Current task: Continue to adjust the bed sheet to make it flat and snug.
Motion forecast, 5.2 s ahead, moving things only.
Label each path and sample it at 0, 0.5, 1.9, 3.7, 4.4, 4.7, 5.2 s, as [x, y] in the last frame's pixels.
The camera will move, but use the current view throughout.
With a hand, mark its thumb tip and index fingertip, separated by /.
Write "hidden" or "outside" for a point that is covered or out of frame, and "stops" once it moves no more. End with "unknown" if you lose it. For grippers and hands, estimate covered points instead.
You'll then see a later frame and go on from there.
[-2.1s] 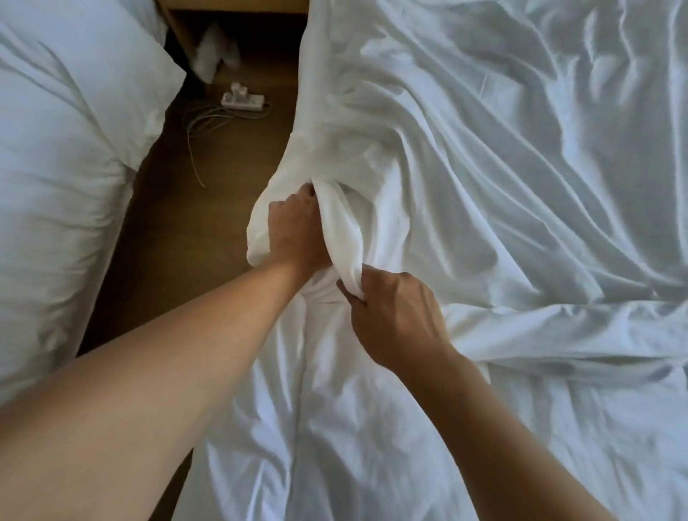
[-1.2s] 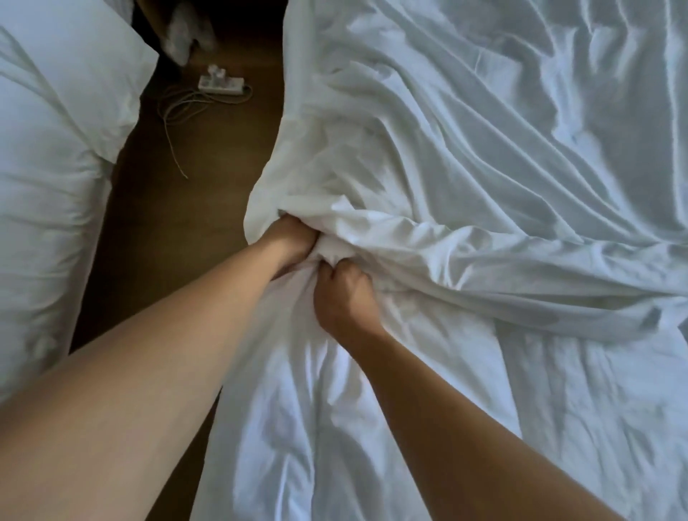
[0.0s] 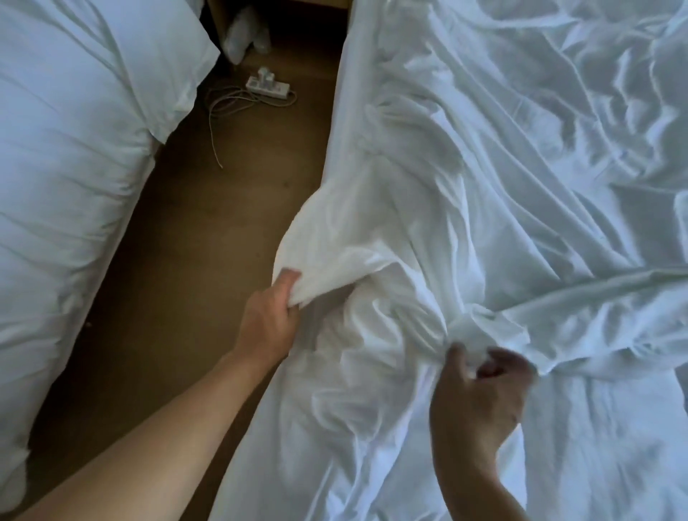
white duvet cover sheet: [527, 183] [517, 183] [588, 243] [510, 96] outside outside outside
left hand: [300, 292]/[299, 282] [281, 361]/[273, 357] [331, 368]/[326, 363] [401, 17]/[379, 33] outside outside outside
right hand: [462, 341]/[485, 351] [351, 320]/[339, 323] [462, 439]/[472, 384] [301, 55]/[313, 80] [380, 56]/[394, 77] outside outside

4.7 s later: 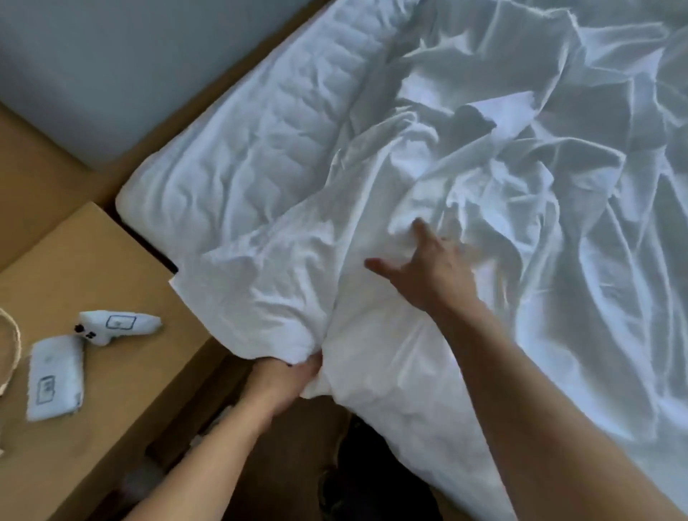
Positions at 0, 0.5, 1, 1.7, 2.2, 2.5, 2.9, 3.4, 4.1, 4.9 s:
white duvet cover sheet: [527, 247] [489, 187] [460, 169] [457, 180] [467, 187] [461, 158] [444, 156] [460, 170] [414, 193] [377, 193]
left hand: [330, 352]/[316, 350] [314, 254]/[309, 242] [318, 176]/[293, 177] [364, 147]/[340, 148] [351, 121]/[330, 114] [325, 118]/[295, 101] [322, 187]/[299, 177] [314, 237]/[304, 230] [203, 268]/[189, 265] [239, 267]/[223, 286]
right hand: [370, 263]/[414, 232] [348, 220]/[383, 195] [325, 217]/[376, 209] [329, 217]/[374, 190] [360, 218]/[376, 203] [345, 192]/[366, 194] [398, 183]/[408, 202] [305, 207]/[301, 194] [342, 264]/[352, 257] [289, 265]/[303, 253]

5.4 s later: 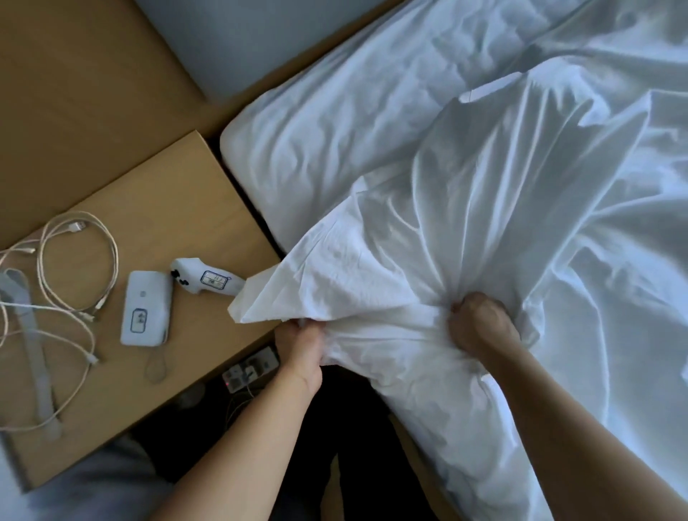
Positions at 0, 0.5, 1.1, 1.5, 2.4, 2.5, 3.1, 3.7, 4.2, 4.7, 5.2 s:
white duvet cover sheet: [559, 247] [591, 241] [639, 210] [677, 182] outside outside outside outside outside outside outside
left hand: [323, 312]/[316, 310] [335, 345]/[312, 363] [425, 171]/[394, 174] [565, 123]/[515, 114] [598, 70]/[562, 71] [598, 68]/[560, 64] [642, 63]/[602, 45] outside/[630, 36] outside outside outside
right hand: [459, 310]/[465, 313] [463, 301]/[461, 310] [595, 264]/[646, 230] [625, 237]/[642, 232] outside outside outside outside outside outside outside

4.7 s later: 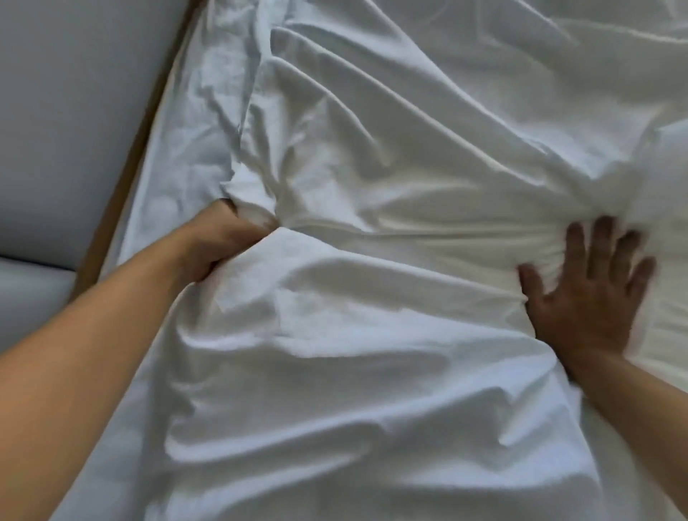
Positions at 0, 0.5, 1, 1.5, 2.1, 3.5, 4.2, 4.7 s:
white duvet cover sheet: [462, 247] [452, 230] [431, 236] [426, 314] [489, 484] outside outside outside
left hand: [290, 232]/[284, 223] [367, 309]/[368, 268] [256, 255]/[251, 259] [252, 412]/[267, 374] [220, 484]/[223, 440] outside outside outside
right hand: [529, 266]/[581, 229] [532, 263]/[580, 228] [533, 263]/[581, 229] [524, 262]/[571, 225] outside outside unknown

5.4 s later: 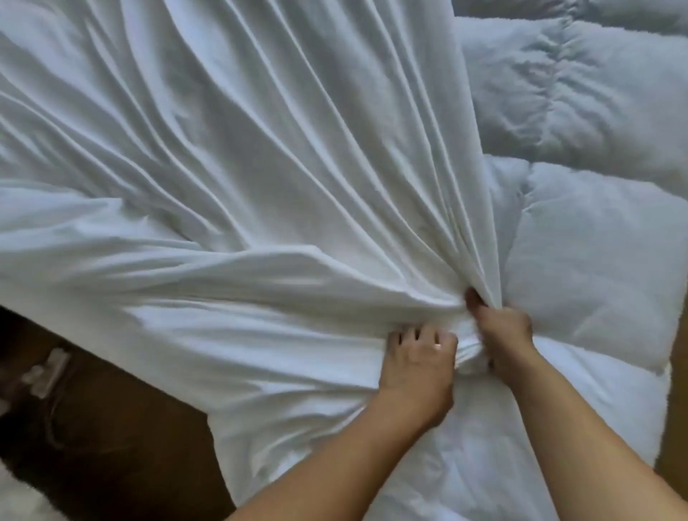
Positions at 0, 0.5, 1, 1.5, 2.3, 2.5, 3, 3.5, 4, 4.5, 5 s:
white duvet cover sheet: [269, 183] [300, 246] [292, 361] [267, 364] [162, 297] [129, 281] [151, 303] [161, 288] [234, 249] [178, 289] [249, 281]
white quilted duvet: [570, 236] [570, 236] [503, 357] [482, 416] [420, 370] [396, 352] [413, 390] [421, 367] [440, 311] [457, 386] [442, 323]
left hand: [437, 376]/[444, 344] [278, 445]/[249, 443] outside [276, 498]/[271, 478] [208, 387]/[179, 371] [185, 354]/[169, 363] [158, 372]/[174, 376] [178, 403]/[188, 394] [246, 394]/[256, 398] [274, 406]/[295, 399] [282, 403]/[303, 417]
right hand: [465, 285]/[477, 306] [467, 281]/[484, 305] [303, 428]/[299, 403] [250, 421]/[241, 379] [194, 356]/[156, 350] [166, 346]/[159, 334] [200, 383]/[199, 362] [184, 314]/[186, 293] [289, 413]/[282, 350] [197, 325]/[198, 333] [285, 367]/[287, 355]

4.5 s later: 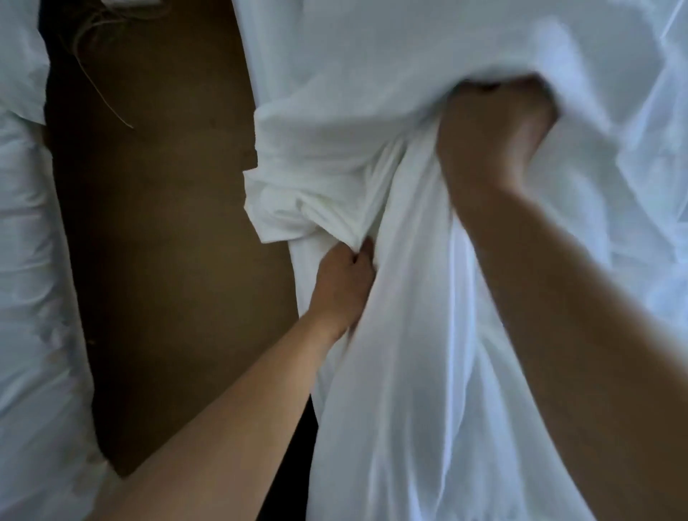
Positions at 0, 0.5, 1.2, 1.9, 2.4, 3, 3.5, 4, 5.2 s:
white duvet cover sheet: [495, 54] [501, 131] [521, 105] [549, 102] [540, 106] [530, 111] [585, 95] [632, 79] outside
white quilted duvet: [495, 387] [530, 343] [507, 393] [574, 373] [567, 371] [559, 368] [644, 364] outside outside
left hand: [371, 237]/[381, 252] [373, 243]/[381, 270] [392, 249]/[343, 223] [469, 255]/[429, 247] unknown
right hand: [463, 103]/[441, 111] [408, 224]/[406, 218] [451, 223]/[450, 226] [543, 216]/[540, 234] unknown

